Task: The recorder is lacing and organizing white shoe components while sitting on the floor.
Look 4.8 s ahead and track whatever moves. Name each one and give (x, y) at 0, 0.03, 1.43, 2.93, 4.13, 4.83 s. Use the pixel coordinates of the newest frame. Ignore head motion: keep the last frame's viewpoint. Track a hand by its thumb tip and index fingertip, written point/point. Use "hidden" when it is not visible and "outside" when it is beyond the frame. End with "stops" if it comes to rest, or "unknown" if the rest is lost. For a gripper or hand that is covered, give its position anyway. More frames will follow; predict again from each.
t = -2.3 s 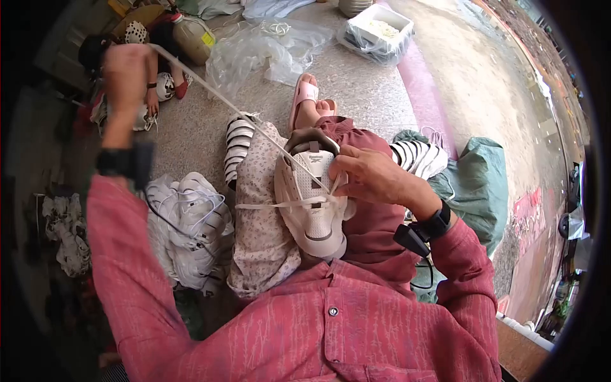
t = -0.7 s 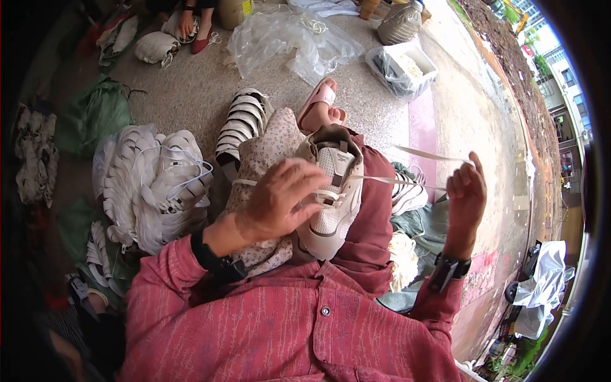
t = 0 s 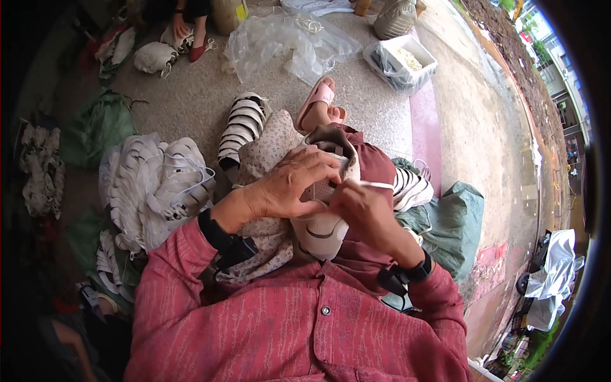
flat white shoelace: (353, 185) (353, 187) (335, 178) (332, 180) (357, 170) (351, 173)
left hand: (320, 205)/(337, 179) (320, 205)/(338, 180) (329, 208)/(327, 199) (336, 198)/(337, 186) (324, 192)/(325, 179) (327, 193)/(326, 181)
right hand: (334, 212)/(334, 206) (331, 216)/(331, 211) (347, 204)/(344, 195) (337, 177)/(339, 166) (328, 167)/(331, 156) (334, 158)/(335, 154)

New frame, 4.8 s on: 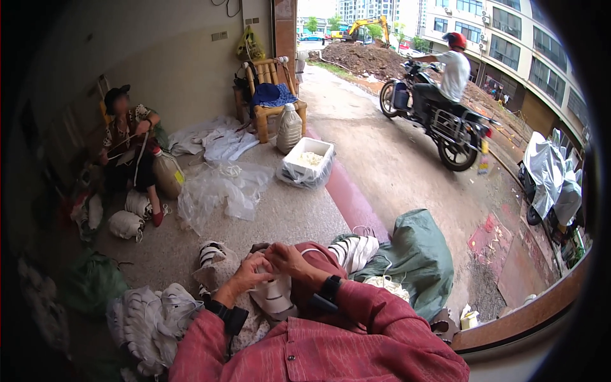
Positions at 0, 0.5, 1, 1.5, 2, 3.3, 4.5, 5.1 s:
flat white shoelace: (284, 261) (281, 263) (274, 273) (269, 275) (221, 261) (234, 299) (263, 275) (262, 280)
left hand: (274, 279)/(269, 272) (272, 278)/(269, 272) (270, 288)/(265, 279) (275, 284)/(271, 287) (157, 241)/(164, 250) (118, 292)/(119, 285) (252, 277)/(250, 278) (256, 282)/(254, 283)
right hand: (268, 257)/(269, 255) (264, 260)/(264, 260) (265, 256)/(264, 256) (263, 256)/(262, 257) (265, 262)/(264, 262) (268, 263)/(268, 265) (289, 261)/(286, 256) (273, 280)/(267, 273)

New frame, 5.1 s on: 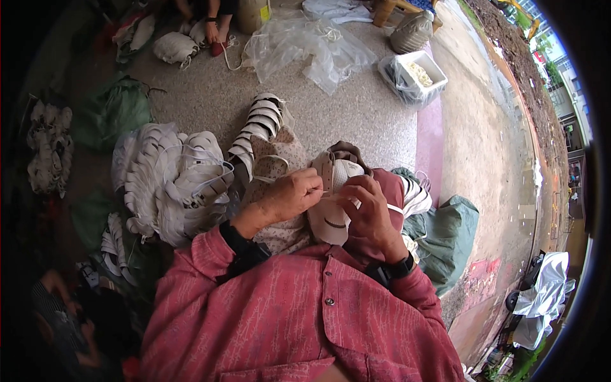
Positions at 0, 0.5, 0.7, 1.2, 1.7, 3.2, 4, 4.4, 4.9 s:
flat white shoelace: (329, 196) (332, 195) (330, 197) (324, 197) (329, 198) (383, 197) (334, 191) (317, 193) (337, 193)
left hand: (321, 193)/(316, 192) (325, 188)/(321, 187) (329, 179)/(333, 169) (324, 195)/(323, 183) (324, 199)/(319, 189) (361, 227)/(369, 213) (159, 141)/(166, 136) (130, 144)/(137, 137) (308, 182)/(304, 186)
right hand: (342, 203)/(342, 193) (341, 203)/(337, 194) (346, 196)/(343, 189) (338, 194)/(334, 185) (334, 196)/(330, 192) (481, 199)/(479, 194) (438, 189)/(433, 189) (366, 204)/(362, 210) (365, 198)/(362, 206)

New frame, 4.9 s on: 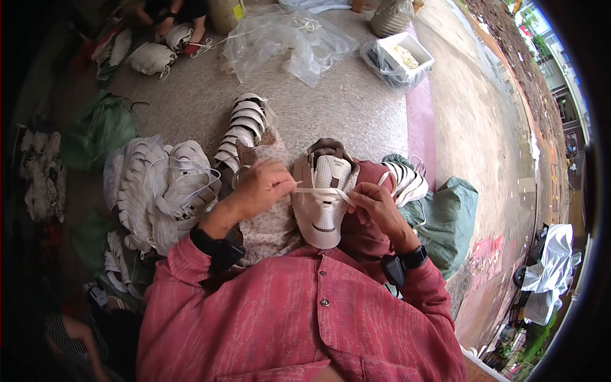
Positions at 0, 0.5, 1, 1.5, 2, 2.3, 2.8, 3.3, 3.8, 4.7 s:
white and beige sneaker upper: (326, 195) (325, 194) (322, 194) (324, 195) (320, 199) (323, 197) (319, 197) (314, 199) stops
flat white shoelace: (323, 192) (322, 191) (306, 189) (326, 194) (314, 195) (337, 193) (344, 186) (341, 192) (340, 193) (303, 165)
left hand: (291, 184)/(288, 188) (309, 184)/(299, 186) (304, 185)/(316, 169) (306, 194)/(302, 182) (299, 197)/(296, 178) (306, 201)/(306, 188) (317, 199)/(316, 195) (331, 189)/(336, 184) (332, 194)/(338, 187) (184, 83)/(183, 84)
right hand: (353, 194)/(351, 202) (346, 193)/(351, 190) (324, 187)/(320, 181) (346, 164)/(340, 155) (309, 191)/(304, 184) (382, 140)/(377, 140) (490, 158)/(487, 155) (347, 196)/(345, 172) (346, 204)/(349, 182) (355, 181)/(350, 176)

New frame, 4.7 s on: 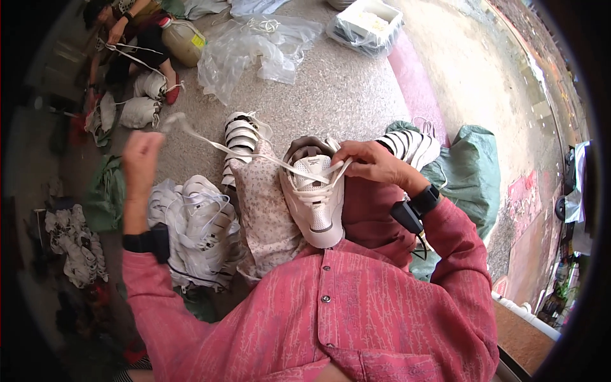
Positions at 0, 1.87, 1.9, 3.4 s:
flat white shoelace: (291, 169) (350, 181) (349, 181) (316, 188)
left hand: (157, 138)/(157, 139) (338, 196)/(330, 195) (338, 200)/(329, 203) (305, 178)/(301, 173)
right hand: (344, 169)/(338, 165) (475, 177)/(462, 168) (465, 174)/(452, 166) (332, 180)/(329, 177)

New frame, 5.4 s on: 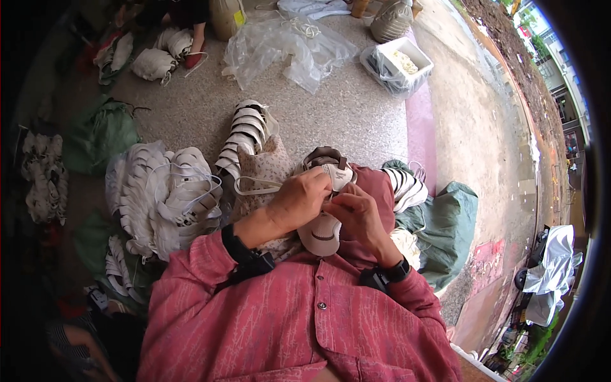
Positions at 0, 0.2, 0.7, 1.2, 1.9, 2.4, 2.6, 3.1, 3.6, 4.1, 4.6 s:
flat white shoelace: (327, 198) (331, 200) (330, 205) (326, 210) (334, 204) (349, 195) (346, 195) (343, 195) (325, 193) (325, 192) (332, 194)
left hand: (327, 191)/(327, 189) (328, 195)/(329, 191) (328, 187)/(328, 176) (326, 194)/(342, 169) (325, 195)/(329, 166) (321, 193)/(326, 171) (321, 202)/(316, 191) (320, 200)/(318, 185) (194, 127)/(200, 124) (193, 150)/(189, 132) (322, 190)/(325, 180)
right hand: (326, 208)/(332, 205) (335, 214)/(339, 209) (341, 221)/(339, 215) (342, 229)/(337, 219) (339, 204)/(335, 200) (457, 183)/(451, 179) (456, 185)/(456, 192) (463, 200)/(459, 190) (469, 211)/(469, 203) (463, 199)/(462, 192) (343, 199)/(343, 195)

